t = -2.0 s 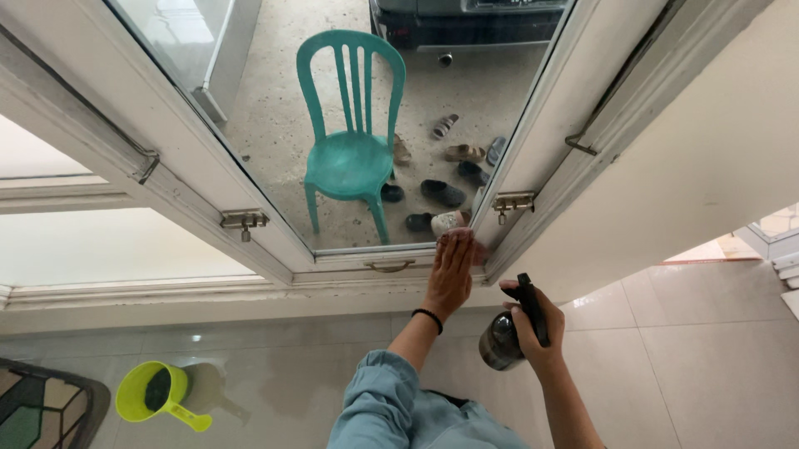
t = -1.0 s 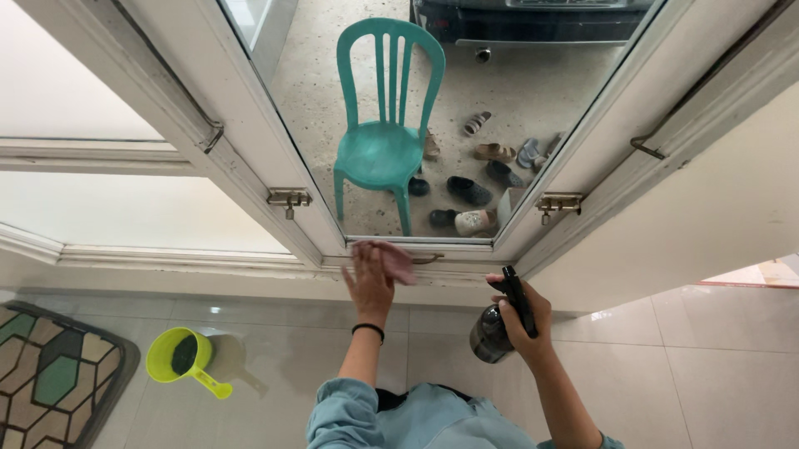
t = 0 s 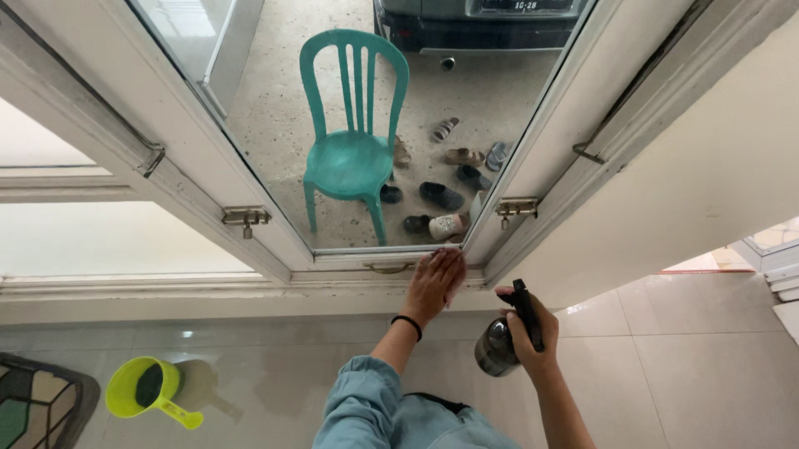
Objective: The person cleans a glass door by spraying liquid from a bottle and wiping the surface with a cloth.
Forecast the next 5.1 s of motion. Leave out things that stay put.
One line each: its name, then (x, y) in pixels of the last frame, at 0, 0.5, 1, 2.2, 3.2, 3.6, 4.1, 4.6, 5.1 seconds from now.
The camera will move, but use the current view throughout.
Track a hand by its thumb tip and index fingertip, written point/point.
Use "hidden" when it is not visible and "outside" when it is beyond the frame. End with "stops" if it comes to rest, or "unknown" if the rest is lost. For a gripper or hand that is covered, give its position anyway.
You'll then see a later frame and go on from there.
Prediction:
pink cloth: (449, 262) (352, 271) (378, 254) (465, 248) (464, 255) (505, 179) (486, 216) (483, 204) (501, 112)
dark spray bottle: (506, 337) (469, 332) (480, 332) (514, 338) (512, 336) (505, 334) (511, 338) (512, 338) (505, 337)
left hand: (451, 285)/(458, 257) (364, 280)/(342, 256) (393, 250)/(354, 241) (465, 275)/(470, 246) (457, 279)/(473, 253) (510, 199)/(516, 167) (477, 230)/(498, 213) (483, 225)/(492, 202) (504, 132)/(512, 89)
right hand: (515, 312)/(507, 288) (476, 307)/(465, 284) (489, 309)/(480, 285) (526, 315)/(518, 288) (520, 311)/(510, 286) (517, 309)/(507, 283) (522, 311)/(512, 285) (524, 311)/(512, 287) (516, 307)/(507, 284)

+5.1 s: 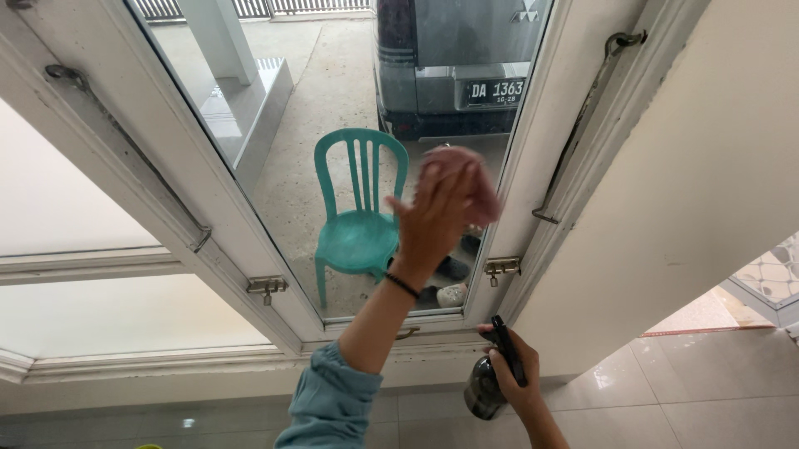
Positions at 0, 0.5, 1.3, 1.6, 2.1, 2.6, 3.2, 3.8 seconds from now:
pink cloth: (459, 182) (333, 194) (299, 214) (305, 216) (472, 233) (484, 158) (470, 252) (452, 141)
dark spray bottle: (491, 378) (485, 382) (475, 380) (462, 386) (487, 384) (492, 374) stops
left hand: (465, 197)/(464, 165) (369, 194)/(315, 177) (334, 222)/(299, 194) (337, 222)/(293, 198) (477, 256)/(487, 230) (503, 188)/(502, 150) (468, 268)/(482, 248) (466, 179)/(466, 136)
right hand: (498, 348)/(488, 326) (492, 354)/(480, 331) (477, 352)/(465, 330) (468, 356)/(454, 334) (493, 353)/(481, 331) (498, 348)/(487, 325) stops

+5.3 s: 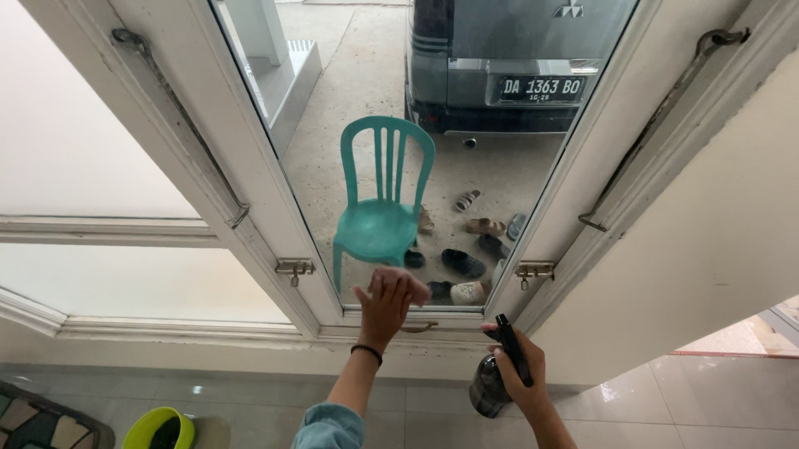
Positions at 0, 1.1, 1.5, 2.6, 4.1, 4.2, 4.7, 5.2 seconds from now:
pink cloth: (401, 283) (371, 289) (374, 312) (318, 142) (352, 250) (351, 249) (315, 130) (332, 200)
dark spray bottle: (496, 375) (483, 378) (480, 380) (476, 381) (414, 364) (402, 366) (438, 384) (464, 377)
left hand: (407, 296)/(403, 274) (392, 301)/(363, 280) (383, 324)/(355, 302) (376, 166)/(330, 126) (385, 273)/(358, 241) (384, 268)/(358, 237) (367, 163)/(324, 121) (372, 213)/(338, 182)
right hand: (502, 349)/(493, 324) (488, 351)/(477, 328) (486, 351)/(474, 330) (483, 352)/(471, 331) (428, 340)/(423, 315) (417, 343)/(412, 316) (458, 364)/(456, 331) (480, 361)/(478, 332)

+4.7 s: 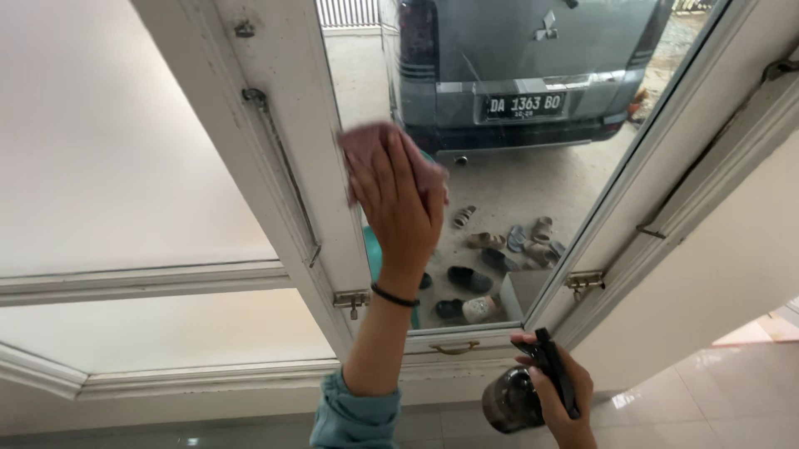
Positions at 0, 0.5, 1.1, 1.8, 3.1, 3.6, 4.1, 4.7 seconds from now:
pink cloth: (387, 160) (393, 224) (375, 271) (362, 226) (492, 169) (385, 142) (586, 176) (384, 189)
dark spray bottle: (522, 390) (539, 380) (486, 395) (485, 390) (498, 380) (520, 372) (536, 379) (529, 391)
left hand: (438, 187)/(397, 150) (432, 233)/(397, 207) (406, 280)/(378, 254) (403, 245)/(381, 210) (506, 189)/(522, 160) (447, 165)/(411, 121) (580, 208)/(616, 180) (433, 199)/(387, 168)
right hand: (537, 368)/(529, 337) (551, 362)/(544, 335) (494, 366)/(480, 340) (492, 358)/(478, 334) (508, 353)/(494, 324) (536, 346)/(526, 316) (552, 351)/(541, 323) (540, 363)/(529, 333)

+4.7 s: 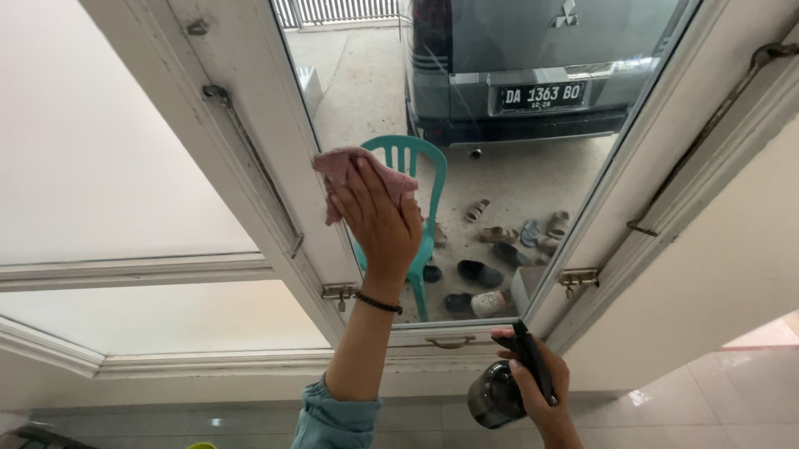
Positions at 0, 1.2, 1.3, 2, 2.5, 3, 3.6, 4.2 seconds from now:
pink cloth: (358, 180) (492, 319) (489, 311) (385, 258) (371, 304) (394, 306) (469, 316) (547, 268)
dark spray bottle: (504, 385) (556, 400) (555, 396) (495, 398) (457, 397) (406, 379) (479, 389) (502, 395)
left hand: (408, 190)/(361, 159) (491, 341)/(512, 320) (484, 333)/(507, 315) (411, 273)/(387, 247) (385, 324)/(369, 296) (377, 328)/(395, 303) (492, 364)/(486, 324) (541, 406)/(516, 338)
right hand: (519, 358)/(509, 328) (574, 376)/(567, 345) (573, 374)/(567, 344) (512, 373)/(502, 344) (462, 369)/(451, 345) (410, 370)/(411, 327) (477, 388)/(477, 339) (501, 359)/(542, 276)

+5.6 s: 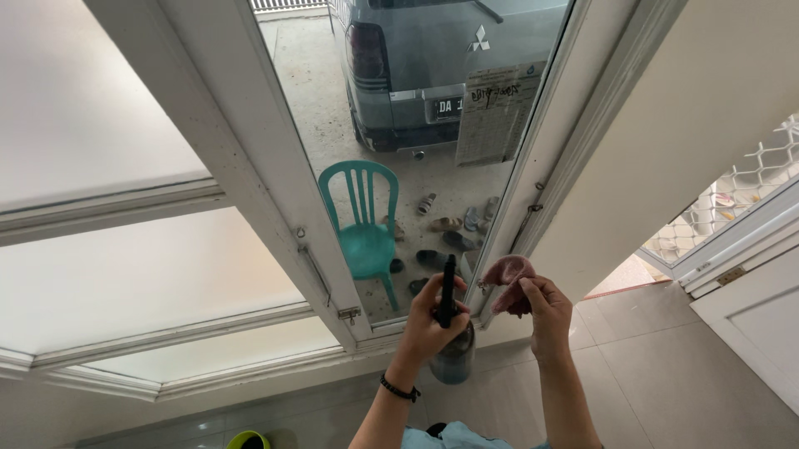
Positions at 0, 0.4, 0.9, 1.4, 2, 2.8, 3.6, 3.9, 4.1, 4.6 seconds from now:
pink cloth: (508, 282) (510, 273) (472, 206) (495, 133) (496, 127) (476, 96) (485, 75) (435, 181) (423, 216) (435, 152)
dark spray bottle: (452, 334) (470, 322) (454, 322) (452, 298) (455, 301) (422, 276) (394, 278) (387, 280) (384, 281) (380, 285)
left hand: (464, 315)/(460, 282) (487, 304)/(479, 273) (466, 299)/(452, 265) (463, 287)/(445, 252) (463, 288)/(445, 253) (427, 257)/(405, 226) (399, 256)/(378, 229) (395, 258)/(372, 231) (391, 260)/(369, 232) (389, 263)/(365, 235)
right hand: (528, 281)/(517, 282) (530, 269)/(522, 269) (450, 218)/(454, 196) (472, 158)/(476, 131) (469, 147)/(494, 113) (428, 134)/(468, 84) (427, 128)/(476, 70) (402, 206)/(409, 175) (396, 238)/(397, 212) (418, 170)/(416, 158)

